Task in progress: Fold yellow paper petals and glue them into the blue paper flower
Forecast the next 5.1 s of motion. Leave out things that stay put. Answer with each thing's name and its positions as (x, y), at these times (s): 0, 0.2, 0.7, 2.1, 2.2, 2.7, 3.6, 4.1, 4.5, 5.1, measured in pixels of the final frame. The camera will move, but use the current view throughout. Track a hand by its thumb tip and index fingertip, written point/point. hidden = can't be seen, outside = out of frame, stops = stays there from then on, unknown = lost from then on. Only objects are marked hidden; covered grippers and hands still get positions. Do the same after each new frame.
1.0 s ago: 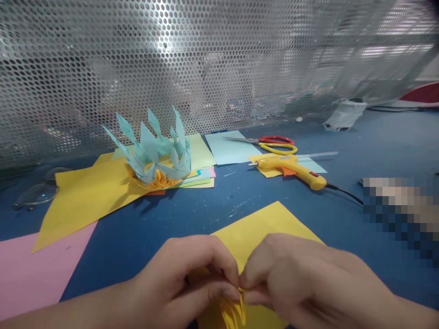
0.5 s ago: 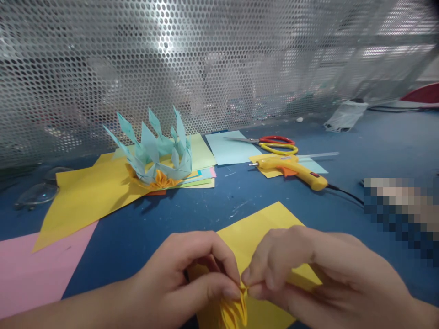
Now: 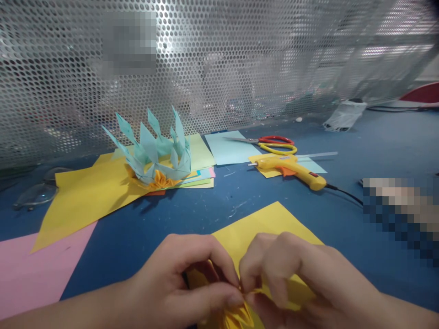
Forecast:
folded yellow paper petals: (235, 313) (236, 313) (238, 314) (226, 237) (224, 233) (229, 242) (228, 268) (232, 267) (231, 276) (228, 271)
left hand: (244, 300)/(235, 304) (240, 300)/(241, 312) (234, 290)/(250, 306) (206, 224)/(220, 216) (206, 220)/(210, 217) (227, 264)/(227, 229) (225, 273)/(231, 274) (222, 266)/(228, 272) (224, 278)/(228, 298) (225, 269)/(225, 277)
right hand: (259, 299)/(276, 306) (264, 312)/(291, 317) (258, 292)/(266, 296) (240, 272)/(226, 229) (237, 265)/(234, 238) (242, 241)/(238, 245) (249, 268)/(243, 282) (242, 263)/(235, 272) (253, 270)/(242, 289) (252, 272)/(232, 284)

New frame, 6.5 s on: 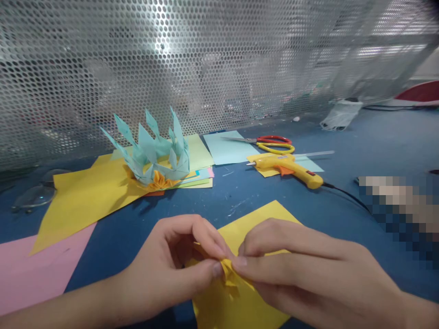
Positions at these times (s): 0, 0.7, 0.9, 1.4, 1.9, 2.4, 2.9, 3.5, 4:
folded yellow paper petals: (226, 271) (236, 285) (235, 291) (237, 306) (225, 308) (229, 262) (232, 251) (240, 248) (231, 242)
left hand: (225, 272)/(220, 271) (225, 288)/(232, 283) (227, 289)/(234, 283) (230, 303)/(229, 301) (223, 310)/(210, 305) (232, 297)/(224, 249) (233, 268)/(232, 266) (235, 278)/(239, 273) (218, 256)/(228, 271)
right hand: (254, 270)/(235, 283) (250, 270)/(233, 278) (286, 269)/(248, 286) (286, 299)/(241, 297) unknown

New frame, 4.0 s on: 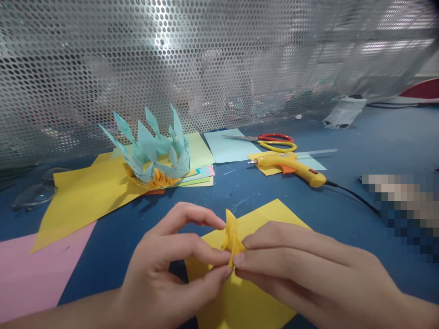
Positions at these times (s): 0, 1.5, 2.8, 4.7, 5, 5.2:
folded yellow paper petals: (233, 241) (229, 259) (238, 296) hidden (234, 296) (232, 262)
left hand: (219, 256)/(229, 271) (218, 268)/(233, 288) (236, 319)/(236, 324) unknown
right hand: (255, 264)/(240, 271) (250, 270)/(238, 281) unknown

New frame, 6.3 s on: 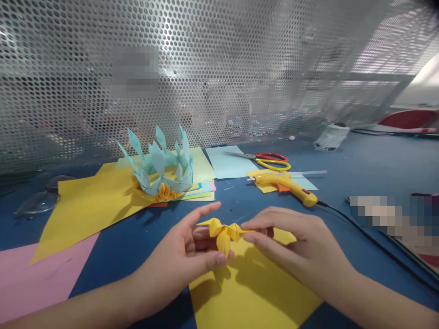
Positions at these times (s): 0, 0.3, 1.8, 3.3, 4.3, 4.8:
folded yellow paper petals: (224, 234) (224, 231) (222, 224) (222, 226) (226, 227) (226, 226)
yellow hot glue gun: (282, 183) (280, 181) (288, 172) (276, 204) (281, 196) (282, 195)
left hand: (232, 253)/(218, 206) (230, 239)/(213, 205) (228, 236)/(216, 221) (229, 241)/(217, 222) stops
right hand: (246, 231)/(242, 232) (271, 189)/(278, 182) (277, 188)/(285, 190) (280, 203)/(275, 206) (283, 198)/(280, 200) (284, 197)/(282, 199)

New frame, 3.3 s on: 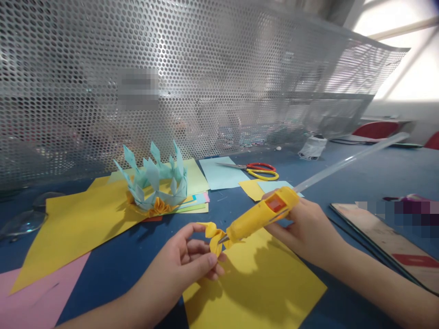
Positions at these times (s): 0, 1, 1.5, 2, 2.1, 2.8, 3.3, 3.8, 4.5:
yellow hot glue gun: (264, 214) (268, 206) (269, 205) (268, 201) (268, 200) (275, 207) (272, 208) stops
right hand: (268, 213)/(265, 216) (271, 208)/(268, 209) (272, 206)/(270, 209) unknown

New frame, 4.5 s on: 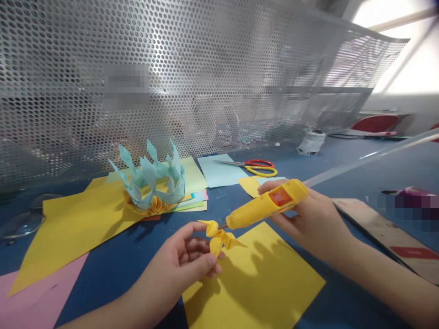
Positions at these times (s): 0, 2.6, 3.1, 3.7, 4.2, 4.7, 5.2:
folded yellow paper petals: (219, 237) (217, 234) (216, 233) (214, 231) (209, 224) (212, 230) (234, 254)
yellow hot glue gun: (268, 205) hidden hidden (273, 212) (266, 201) (271, 190) (284, 193)
left hand: (219, 253)/(209, 232) (220, 247)/(208, 227) (216, 246)/(209, 229) (215, 246)/(208, 227) (206, 233)/(197, 218) (214, 243)/(209, 229) (211, 247)/(225, 249)

